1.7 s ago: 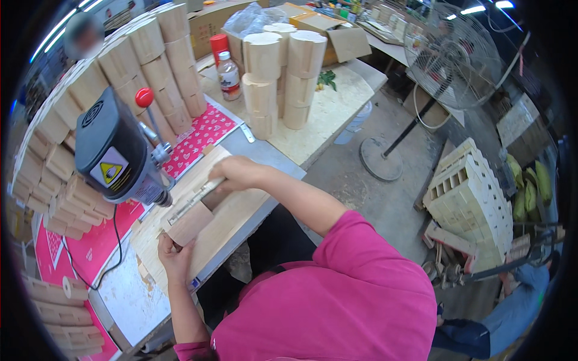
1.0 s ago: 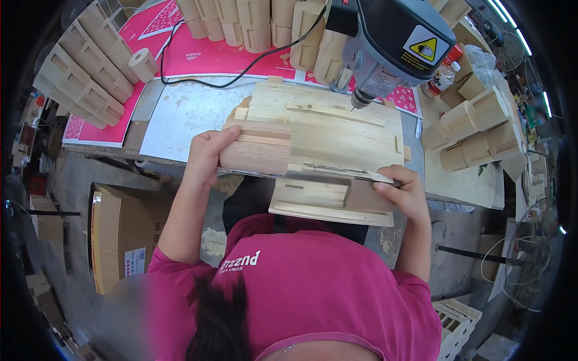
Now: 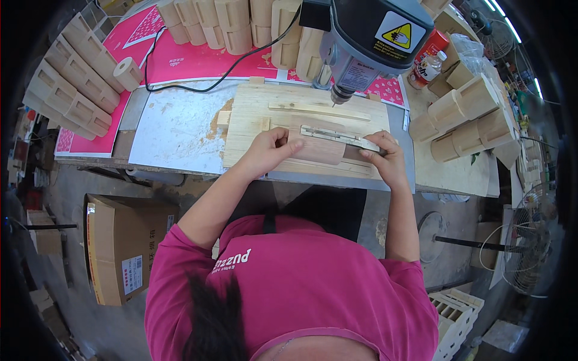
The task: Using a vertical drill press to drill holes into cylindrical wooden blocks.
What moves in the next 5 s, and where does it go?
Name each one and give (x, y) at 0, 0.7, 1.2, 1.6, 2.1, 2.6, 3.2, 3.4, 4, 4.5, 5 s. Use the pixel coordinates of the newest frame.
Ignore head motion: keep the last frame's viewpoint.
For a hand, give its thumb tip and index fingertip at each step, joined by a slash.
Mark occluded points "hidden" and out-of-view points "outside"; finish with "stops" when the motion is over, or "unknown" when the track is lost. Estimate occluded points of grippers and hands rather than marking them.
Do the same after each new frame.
wooden drilling jig with metal guide strip: (348, 149) (347, 125) (342, 125) (342, 123) (342, 125) (359, 127) (358, 126) (360, 126) (361, 127) (335, 200) (326, 186)
grooved cylindrical wooden block: (316, 144) (321, 120) (314, 119) (314, 118) (314, 118) (334, 121) (332, 121) (334, 120) (334, 120) (255, 169) (236, 166)
drill press feed lever with red knob: hidden hidden hidden (435, 40) (388, 117) (431, 29) (391, 119) (386, 120) hidden hidden hidden
left hand: (299, 141)/(294, 142) (297, 142)/(295, 120) (289, 143)/(288, 121) (289, 142)/(288, 121) (288, 142)/(290, 119) (307, 142)/(308, 121) (307, 143)/(309, 121) (308, 143)/(309, 121) (309, 141)/(308, 121) (231, 175)/(227, 162) (213, 151)/(208, 169)
right hand: (361, 154)/(363, 139) (364, 126)/(370, 113) (440, 32)/(440, 22) (431, 49)/(430, 57) (378, 121)/(378, 112) (417, 11)/(417, 21) (387, 121)/(383, 115) (380, 122)/(380, 114) (415, 50)/(409, 44) (362, 182)/(361, 179) (365, 189)/(367, 175)

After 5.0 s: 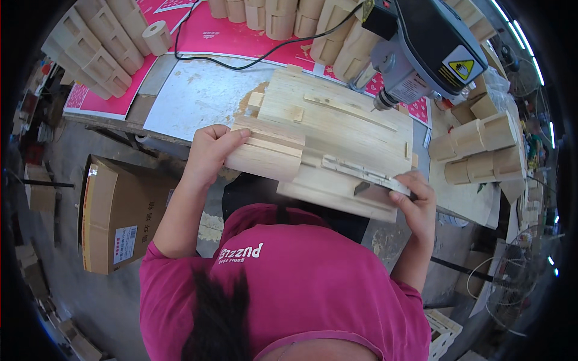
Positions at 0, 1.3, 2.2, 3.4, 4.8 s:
wooden drilling jig with metal guide strip: (350, 187) (385, 138) (371, 130) (388, 136) (388, 135)
grooved cylindrical wooden block: (266, 151) (362, 126) (346, 118) (366, 124) (366, 125)
left hand: (245, 131)/(235, 148) (332, 145)/(337, 119) (314, 138)/(318, 115) (332, 141)/(335, 120) (342, 144)/(339, 121)
right hand: (387, 195)/(390, 182) (399, 148)/(415, 142) (469, 65)/(469, 65) (472, 53)/(467, 52) (469, 56)/(461, 51)

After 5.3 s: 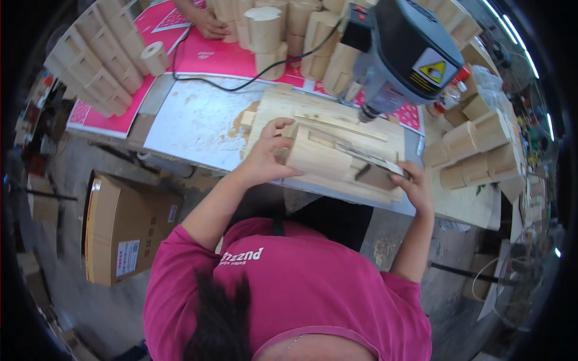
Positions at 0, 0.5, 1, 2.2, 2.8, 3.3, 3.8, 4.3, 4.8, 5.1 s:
wooden drilling jig with metal guide strip: (361, 169) (341, 192) (341, 193) (343, 199) (340, 198) (339, 198) stops
grooved cylindrical wooden block: (320, 154) (184, 132) (128, 71) (149, 38) (144, 41) stops
left hand: (298, 171)/(296, 150) (149, 118)/(168, 114) (115, 60)/(115, 65) (160, 33)/(141, 28) (241, 48)/(221, 25) (269, 53)/(245, 30) (270, 55)/(246, 29) (263, 32)/(233, 11) outside outside
right hand: (392, 178)/(394, 167) (376, 178)/(374, 170) (371, 178)/(370, 172) (369, 186)/(370, 183) (365, 188)/(368, 181) (364, 188)/(366, 180) (364, 188)/(366, 179) (363, 187)/(365, 179) stops

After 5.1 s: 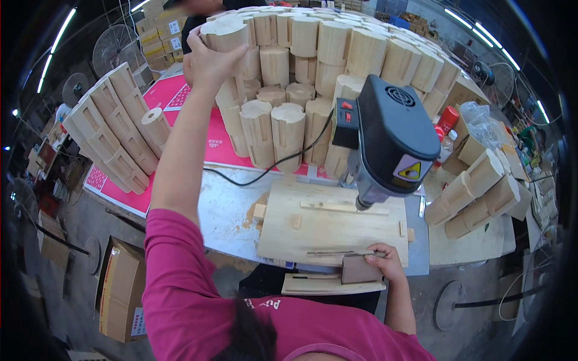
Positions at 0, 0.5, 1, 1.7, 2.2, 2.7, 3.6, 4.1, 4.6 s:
wooden drilling jig with metal guide strip: (345, 271) (360, 255) (362, 244) (364, 247) (364, 247) (364, 246) (360, 218) stops
grooved cylindrical wooden block: (227, 47) (296, 243) (313, 241) (311, 245) (341, 251) (340, 243) (337, 217) stops
drill press feed lever with red knob: hidden (436, 126) (436, 126) (436, 126) (436, 126) hidden hidden (446, 139) (405, 204)
left hand: (246, 49)/(201, 25) (282, 250)/(312, 209) (296, 253)/(322, 220) (300, 251)/(328, 226) (336, 259)/(354, 219) (324, 265)/(318, 237) (316, 235)/(314, 216) (317, 234)/(317, 216) (319, 234)/(316, 221)
right hand: (366, 259)/(367, 251) (391, 254)/(391, 244) (388, 248)/(390, 239) (389, 247)/(391, 237) (380, 249)/(382, 238) (386, 246)/(393, 234) (446, 149)/(446, 137) (435, 158)/(437, 155) (398, 216)/(398, 204)

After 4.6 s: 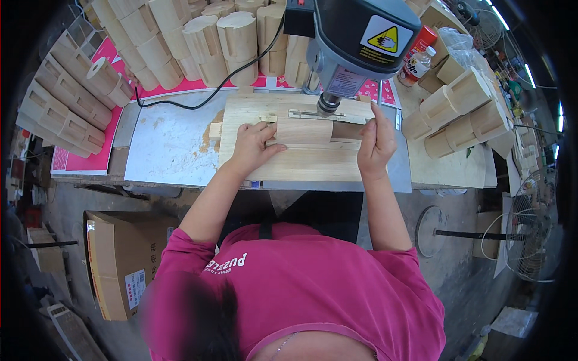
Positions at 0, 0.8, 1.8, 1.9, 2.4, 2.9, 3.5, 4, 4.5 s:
wooden drilling jig with metal guide strip: (332, 129) (348, 131) (349, 133) (348, 132) (340, 169) (330, 189) (331, 165) (343, 156) (332, 128)
grooved cylindrical wooden block: (304, 125) (322, 128) (323, 128) (322, 129) (294, 158) (236, 176) (281, 158) (315, 150) (305, 125)
drill press feed lever with red knob: (378, 110) (427, 38) (403, 25) (404, 32) (414, 31) hidden hidden hidden hidden
left hand: (282, 149)/(277, 135) (300, 149)/(296, 132) (303, 150)/(299, 131) (305, 151)/(299, 132) (270, 172)/(263, 159) (211, 159)/(215, 172) (260, 140)/(258, 153) (295, 172)/(288, 147) (280, 151)/(276, 127)
right hand: (371, 121)/(370, 107) (417, 41)/(417, 54) (401, 13)/(400, 23) (401, 25)/(396, 27) (372, 165)/(371, 157) (373, 182)/(373, 174) (367, 165)/(368, 156) (364, 154)/(367, 144) (352, 127)/(356, 112)

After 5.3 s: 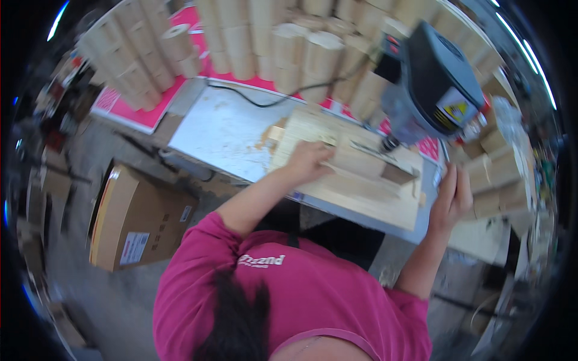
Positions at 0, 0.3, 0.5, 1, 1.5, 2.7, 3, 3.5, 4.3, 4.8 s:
wooden drilling jig with metal guide strip: (381, 168) (385, 170) (386, 173) (396, 175) (394, 175) (380, 212) (356, 227) (367, 211) (379, 194) (389, 193)
grooved cylindrical wooden block: (358, 156) (360, 159) (362, 162) (373, 162) (373, 166) (345, 186) (294, 172) (314, 187) (359, 183) (368, 180)
drill press feed lever with red knob: (450, 171) (424, 174) (441, 184) (480, 93) (421, 176) hidden hidden hidden hidden hidden
left hand: (329, 172)/(332, 152) (333, 175)/(338, 154) (335, 177)/(340, 156) (345, 179)/(350, 157) (345, 181)/(350, 159) (321, 195)/(317, 183) (277, 145)/(279, 155) (302, 162)/(297, 174) (353, 162)/(345, 174) (343, 195)/(345, 170)
right hand: (452, 166)/(446, 165) (420, 178)/(418, 170) (439, 179)/(433, 179) (476, 83)/(472, 89) (418, 177)/(417, 172) (413, 214)/(414, 205) (386, 223)/(387, 220) (404, 219)/(406, 209) (399, 206)/(403, 197) (407, 202)/(412, 192)

